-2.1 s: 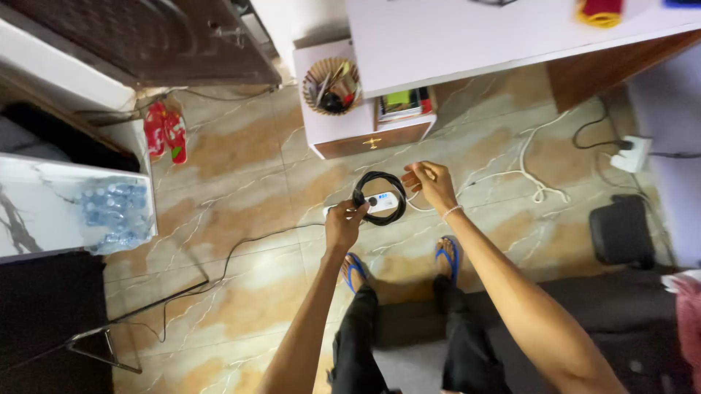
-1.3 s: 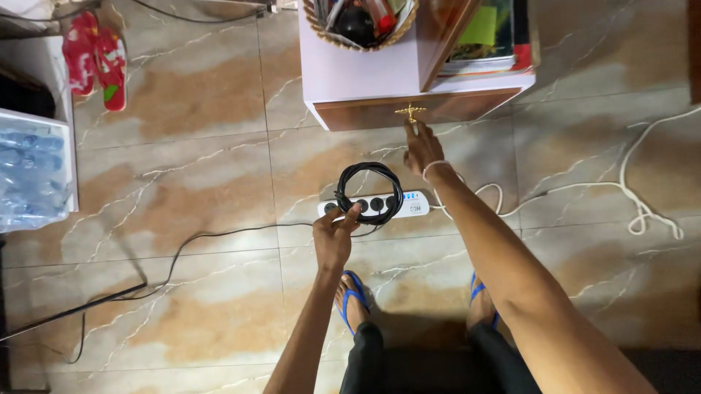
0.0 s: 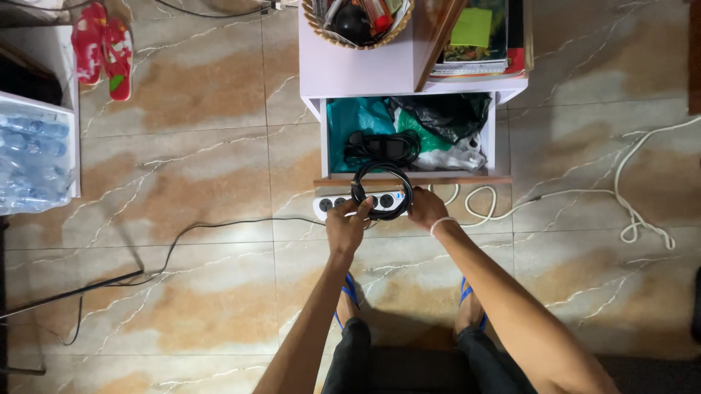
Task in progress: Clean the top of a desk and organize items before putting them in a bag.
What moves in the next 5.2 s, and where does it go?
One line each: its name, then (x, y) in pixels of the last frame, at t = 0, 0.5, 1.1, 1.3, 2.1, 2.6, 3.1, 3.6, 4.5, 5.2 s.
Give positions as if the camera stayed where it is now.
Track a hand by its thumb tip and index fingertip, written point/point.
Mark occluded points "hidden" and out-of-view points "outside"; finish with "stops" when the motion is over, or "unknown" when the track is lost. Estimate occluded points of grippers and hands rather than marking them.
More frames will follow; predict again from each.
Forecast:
thick black coiled cable: (381, 190) (390, 142) (398, 139) (397, 134) (397, 134) hidden hidden hidden hidden hidden
wood-front drawer with gold handle: (410, 164) (420, 162) (420, 162) (420, 162) (404, 154) (412, 106) (420, 93) outside stops
left hand: (370, 198)/(366, 205) (381, 171)/(360, 172) (366, 189)/(348, 177) (360, 189)/(333, 178) (329, 175)/(332, 164) (332, 105)/(339, 102) (344, 92)/(350, 90) (460, 93)/(473, 101) unknown
right hand: (410, 205)/(411, 199) (401, 150)/(402, 155) (411, 144)/(421, 146) (439, 149)/(450, 135) (473, 171)/(465, 170) (474, 101)/(471, 94) (470, 90)/(475, 81) (529, 95)/(507, 97) unknown

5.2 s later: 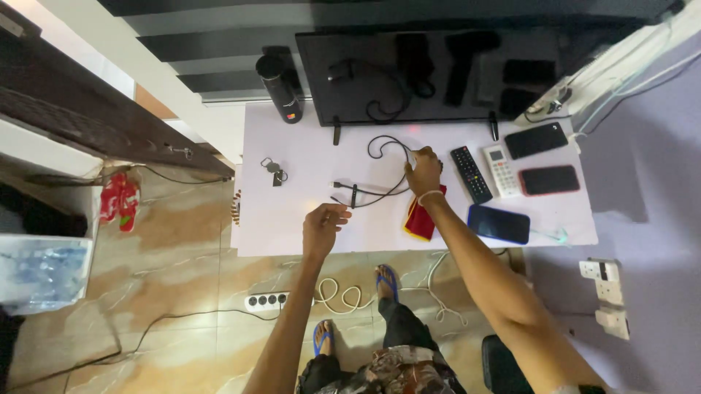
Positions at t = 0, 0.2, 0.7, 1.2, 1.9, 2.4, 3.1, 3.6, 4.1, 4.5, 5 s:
thin black USB cable with strap: (383, 175) (380, 176) (385, 179) (420, 184) (493, 310) (517, 365) outside (533, 388) (531, 389) outside outside
left hand: (336, 210)/(343, 209) (339, 200)/(346, 198) (346, 191)/(353, 190) (401, 173)/(411, 164) (492, 280)/(496, 280) (509, 349)/(505, 329) outside/(552, 390) (553, 374)/(560, 359) (544, 379)/(549, 366) outside/(520, 393) outside/(529, 376)
right hand: (405, 164)/(414, 163) (400, 154)/(405, 145) (399, 153)/(401, 152) (453, 174)/(459, 170) (520, 314)/(538, 284) (531, 373)/(538, 362) outside outside outside outside outside

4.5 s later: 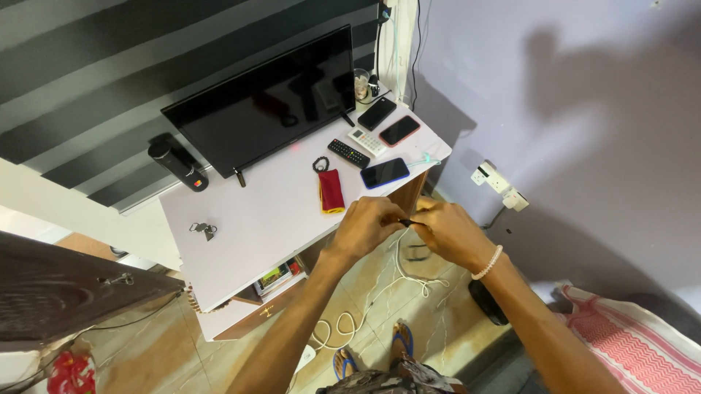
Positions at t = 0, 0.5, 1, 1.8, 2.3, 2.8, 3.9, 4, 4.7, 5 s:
thin black USB cable with strap: (407, 228) (406, 218) (405, 204) (402, 223) (410, 196) (416, 195) (415, 190) (416, 190) (420, 202) (418, 221)
left hand: (402, 226)/(405, 216) (403, 212)/(402, 201) (400, 199)/(401, 193) (399, 218)/(398, 210) (402, 191)/(400, 182) (413, 197)/(413, 190) (411, 187)/(408, 177) (413, 190)/(411, 180) (415, 200)/(413, 189) (409, 221)/(413, 208)
right hand: (413, 227)/(410, 222) (411, 209)/(409, 201) (414, 202)/(412, 196) (410, 220)/(410, 215) (422, 190)/(422, 182) (425, 195)/(423, 188) (429, 189)/(429, 181) (431, 189)/(430, 181) (433, 197)/(430, 190) (422, 221)/(419, 212)

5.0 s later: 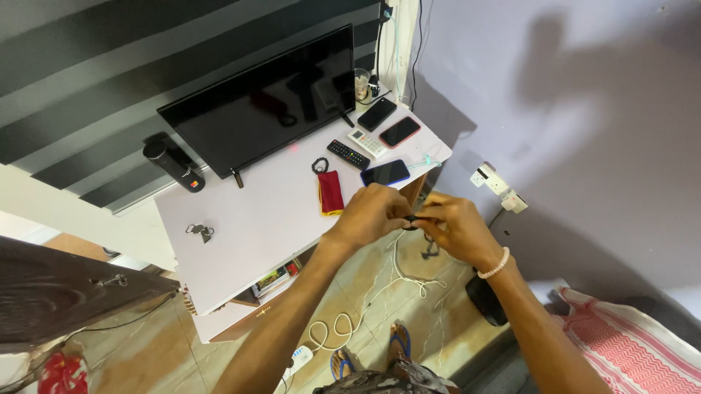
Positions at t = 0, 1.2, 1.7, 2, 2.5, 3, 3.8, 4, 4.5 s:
thin black USB cable with strap: (415, 223) (425, 197) (419, 216) (419, 216) (412, 191) (417, 203) (416, 209) (412, 211) (409, 222)
left hand: (407, 223)/(410, 211) (418, 201)/(417, 192) (412, 216)/(414, 203) (409, 220)/(411, 209) (407, 193)/(403, 184) (413, 207)/(410, 195) (406, 211)/(402, 199) (402, 212)/(400, 200) (398, 223)/(395, 210)
right hand: (419, 224)/(416, 214) (432, 204)/(429, 199) (426, 216)/(426, 206) (422, 221)/(412, 211) (427, 198)/(426, 192) (430, 205)/(429, 202) (430, 214)/(429, 203) (429, 217)/(430, 212) (434, 233)/(438, 226)

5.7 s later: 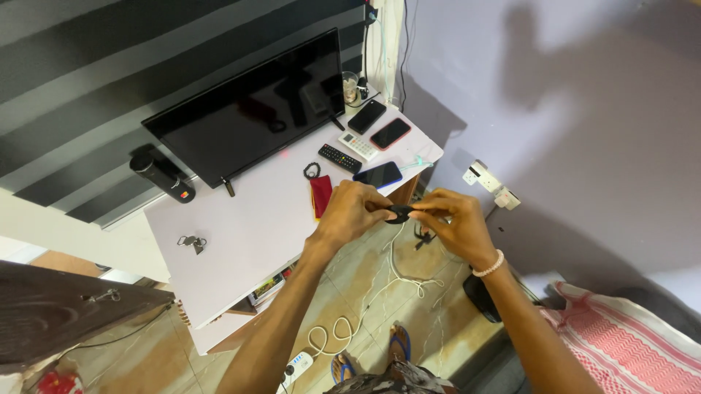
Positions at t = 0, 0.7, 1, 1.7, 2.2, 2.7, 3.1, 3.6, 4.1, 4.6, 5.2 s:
thin black USB cable with strap: (400, 214) (410, 202) (417, 198) (407, 222) (411, 220) (408, 237) (407, 218) (407, 198) (401, 205) (414, 202) (411, 203)
left hand: (392, 216)/(393, 204) (401, 210)/(400, 198) (410, 208)/(411, 199) (406, 225)/(408, 213) (406, 221)/(403, 210) (411, 233)/(412, 219) (403, 220)/(402, 208) (402, 198)/(392, 192) (396, 204)/(386, 196) (406, 201)/(398, 200) (405, 200)/(399, 201)
right hand: (412, 215)/(412, 205) (422, 213)/(420, 205) (429, 205)/(424, 204) (417, 228)/(418, 222) (424, 229)/(420, 220) (415, 237)/(422, 233) (418, 219)/(413, 200) (424, 193)/(423, 174) (423, 202)/(425, 196) (424, 203)/(424, 195) (419, 206)/(420, 197)

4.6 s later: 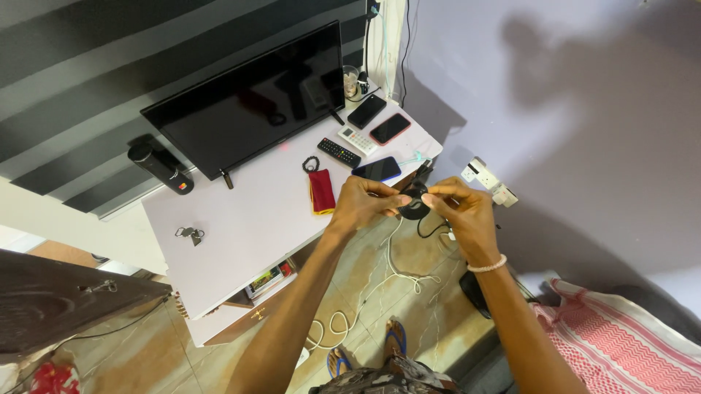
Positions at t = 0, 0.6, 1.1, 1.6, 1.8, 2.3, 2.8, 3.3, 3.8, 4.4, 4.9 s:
thin black USB cable with strap: (414, 201) (411, 202) (411, 203) (414, 232) (414, 241) (414, 244) (413, 238) (400, 220) (399, 220) (393, 222) (396, 225)
left hand: (406, 200)/(398, 199) (405, 199)/(399, 200) (399, 200)/(393, 201) (405, 228)/(398, 222) (406, 235)/(397, 227) (408, 241)/(399, 232) (410, 236)/(401, 231) (413, 201)/(405, 211) (411, 202)/(402, 214) (403, 202)/(393, 216) (409, 209)/(401, 222)
right hand: (425, 202)/(424, 195) (419, 205)/(421, 196) (422, 219)/(422, 206) (443, 213)/(432, 210) (451, 197)/(429, 211) (433, 233)/(427, 219) (426, 230)/(424, 214) (418, 214)/(416, 201) (422, 206)/(430, 185) (410, 210)/(434, 195) (419, 206)/(448, 192)

